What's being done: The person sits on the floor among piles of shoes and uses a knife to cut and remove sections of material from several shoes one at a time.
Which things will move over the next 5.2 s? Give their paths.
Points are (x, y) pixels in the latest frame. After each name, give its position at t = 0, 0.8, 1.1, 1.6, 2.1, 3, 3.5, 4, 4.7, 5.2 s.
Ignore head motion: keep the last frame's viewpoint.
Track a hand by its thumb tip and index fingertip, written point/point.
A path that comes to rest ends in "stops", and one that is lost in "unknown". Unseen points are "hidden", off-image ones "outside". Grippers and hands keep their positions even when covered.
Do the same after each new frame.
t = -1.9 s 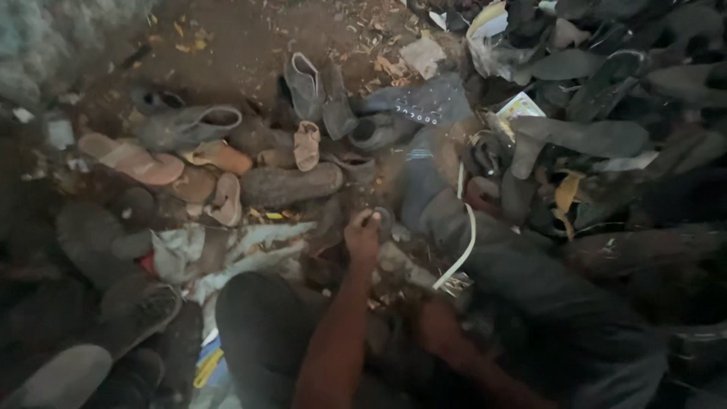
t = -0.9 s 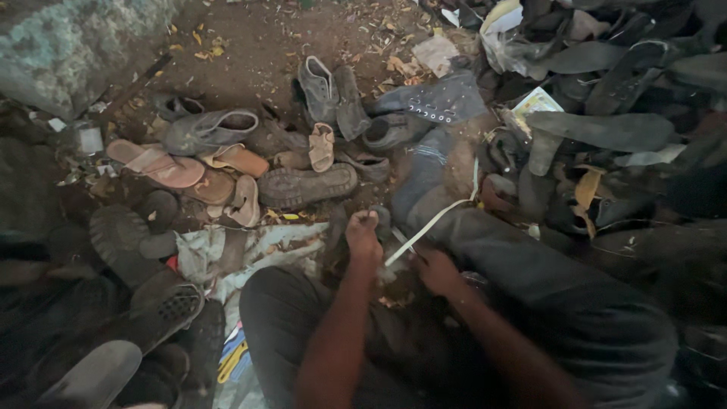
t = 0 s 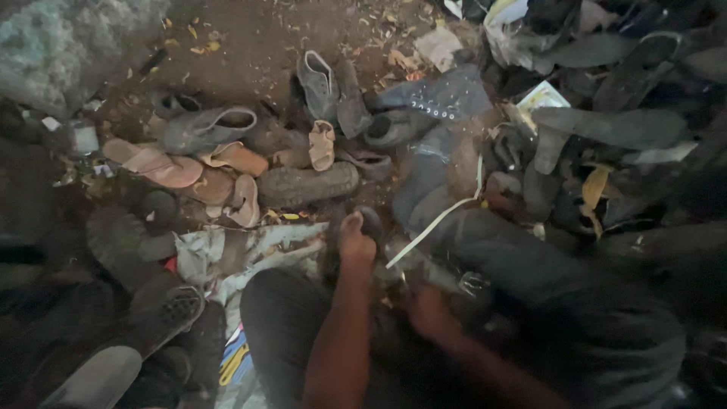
knife: (404, 281) (413, 289) (431, 286) (408, 267) (418, 269) (397, 247) (438, 163) (422, 202) (402, 253) (387, 242)
long white strip: (435, 222) (435, 222) (435, 222) (435, 222) (435, 222) (435, 222) (459, 184) (573, 167) stops
worn dark brown shoe: (361, 227) (357, 222) (358, 225) (341, 229) (356, 214) (342, 230) (345, 229) (348, 232) (344, 239) (342, 236)
left hand: (358, 202)/(359, 202) (383, 248)/(379, 243) (394, 224)/(379, 222) (328, 211)/(326, 216) (391, 203)/(381, 199) (382, 248)/(368, 227) (383, 247)/(366, 225) (383, 249)/(372, 237) (375, 262)/(368, 250) (377, 246)/(370, 243)
right hand: (405, 282)/(407, 269) (418, 301)/(419, 284) (434, 301)/(434, 288) (410, 280)/(410, 267) (414, 282)/(417, 264) (415, 260)/(416, 246) (455, 193)/(469, 175) unknown

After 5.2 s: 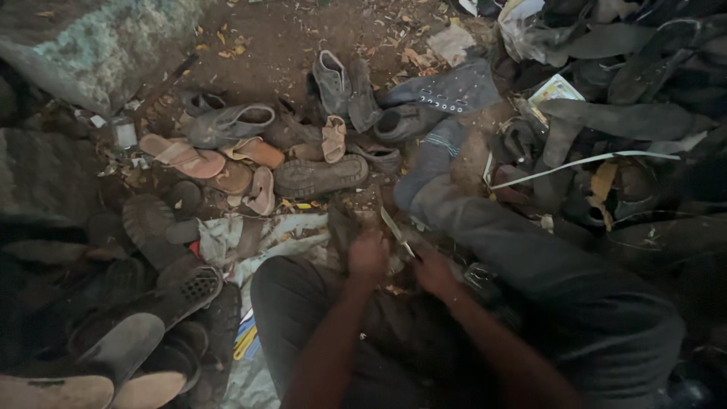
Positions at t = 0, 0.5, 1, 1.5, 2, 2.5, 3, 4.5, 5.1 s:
knife: (400, 236) (398, 243) (406, 249) (398, 240) (401, 226) (399, 235) (392, 235) (404, 278) (418, 269)
left hand: (389, 240)/(382, 237) (388, 246)/(384, 248) (384, 256)/(381, 247) (398, 259)/(394, 255) (397, 254)/(393, 247) (384, 268)/(376, 268) (384, 272)/(376, 272) (380, 270)/(374, 266) (382, 271)/(378, 254)
right hand: (406, 256)/(405, 247) (407, 264)/(403, 252) (414, 275)/(415, 267) (408, 254)/(407, 244) (409, 244)/(410, 238) (412, 255)/(410, 249) (408, 262)/(415, 259) (428, 304)/(432, 305) (431, 298)/(439, 294)

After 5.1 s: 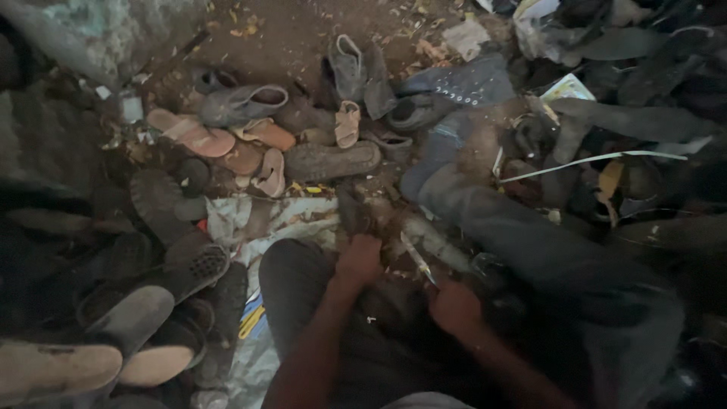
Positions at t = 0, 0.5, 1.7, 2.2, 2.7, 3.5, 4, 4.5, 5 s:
knife: (419, 260) (428, 238) (414, 245) (416, 267) (414, 238) (413, 263) (416, 287) (433, 268) (440, 267)
worn dark brown shoe: (363, 224) (369, 212) (374, 223) (375, 223) (373, 223) (375, 227) (378, 221) (379, 217) (389, 226)
left hand: (384, 261)/(380, 243) (398, 231)/(396, 228) (406, 240)/(400, 232) (403, 239)/(397, 234) (404, 241)/(398, 232) (403, 233)/(403, 227) (403, 228)/(407, 223) (398, 251)/(401, 243) (415, 259)/(411, 254)
right hand: (431, 288)/(438, 285) (437, 260)/(439, 251) (420, 275)/(421, 262) (417, 301)/(427, 274) (425, 267)/(428, 260) (418, 292)/(418, 286) (413, 301)/(415, 293) (429, 285)/(434, 279) (445, 282)/(441, 269)

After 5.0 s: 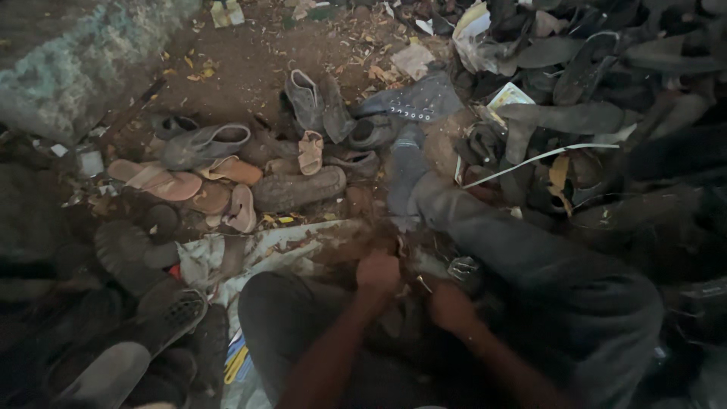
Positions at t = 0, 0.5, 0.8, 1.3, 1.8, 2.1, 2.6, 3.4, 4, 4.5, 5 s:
knife: (420, 279) (429, 266) (413, 250) (401, 265) (395, 286) (390, 280) (403, 272) (405, 265) (400, 275) (391, 283) (381, 281)
worn dark brown shoe: (366, 247) (365, 236) (361, 234) (358, 237) (350, 235) (346, 236) (348, 236) (352, 233) (347, 235) stops
left hand: (394, 276)/(390, 271) (405, 246)/(400, 246) (398, 239)/(395, 235) (395, 239)/(387, 237) (384, 233)/(375, 234) (381, 230)/(371, 235) (375, 239)/(375, 227) (384, 234)/(380, 231) (377, 232)/(366, 228) (383, 233)/(372, 226) (369, 231)/(358, 228)
right hand: (427, 294)/(422, 282) (436, 284)/(439, 276) (417, 263)/(418, 263) (406, 282)/(410, 275) (401, 301)/(404, 299) (396, 297)/(396, 291) (405, 287)/(412, 283) (408, 279)/(411, 274) (406, 292)/(409, 279) (396, 298)/(395, 290) (386, 294)/(395, 291)

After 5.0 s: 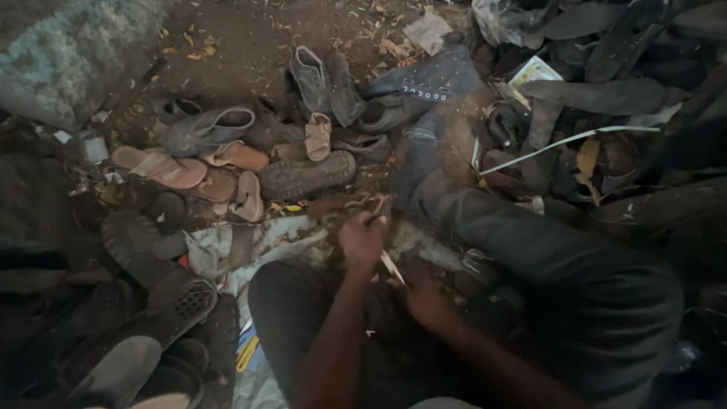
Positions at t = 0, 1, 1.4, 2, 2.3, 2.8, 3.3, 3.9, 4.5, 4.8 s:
knife: (393, 268) (415, 250) (413, 239) (406, 234) (432, 220) (407, 233) (409, 244) (410, 231) (417, 228) (420, 232)
worn dark brown shoe: (356, 218) (376, 224) (372, 228) (367, 223) (341, 222) (154, 228) hidden hidden hidden hidden
brown leather piece: hidden (327, 212) (319, 175) (695, 126) stops
dark shoe with treaded sole: (307, 175) (307, 175) (307, 175) (307, 175) (307, 175) (307, 175) (305, 170) (327, 199) (356, 212) (358, 213)
left hand: (381, 218)/(369, 215) (376, 217)/(352, 196) (342, 167)/(323, 157) (384, 250)/(361, 222) (332, 261)/(311, 225) (222, 207)/(168, 190) (315, 181)/(309, 150) (335, 222)/(327, 220) (373, 216)/(363, 209) (390, 211)/(376, 203)
right hand: (399, 282)/(407, 278) (424, 278)/(422, 268) (421, 268)/(419, 255) (415, 261)/(415, 254) (434, 253)/(433, 243) (414, 261)/(415, 258) (416, 268)/(420, 254) (416, 253)/(416, 248) (424, 253)/(426, 245) (427, 254)/(430, 245)

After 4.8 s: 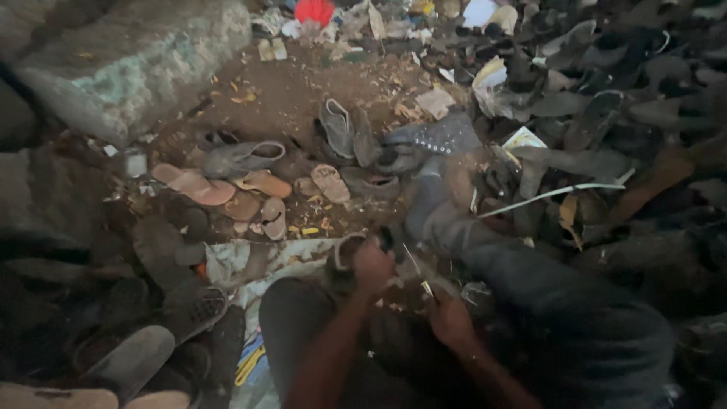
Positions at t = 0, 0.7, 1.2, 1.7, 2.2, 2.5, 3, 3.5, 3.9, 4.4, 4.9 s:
knife: (419, 273) (396, 268) (396, 282) (389, 290) (382, 287) (377, 292) (376, 298) (410, 283) (401, 299) (396, 323) (406, 319)
dark shoe with treaded sole: (363, 251) (364, 257) (363, 256) (365, 255) (364, 254) (363, 252) (361, 252) (378, 253) (377, 249) (383, 244) (395, 243)
left hand: (393, 252)/(380, 243) (386, 257)/(379, 254) (382, 257)/(373, 253) (380, 255)/(370, 255) (377, 253)/(369, 252) (374, 252)/(366, 252) (370, 266)/(360, 256) (401, 261)/(393, 255) (389, 258)/(382, 261) (385, 257)/(380, 265) (394, 254)/(393, 255)
right hand: (425, 294)/(428, 287) (410, 303)/(408, 292) (402, 304)/(405, 293) (394, 302)/(392, 300) (382, 304)/(380, 299) (379, 304)/(377, 299) (380, 310)/(376, 298) (404, 282)/(401, 270) (403, 304)/(401, 293) (398, 335)/(399, 334) (404, 333)/(402, 330)

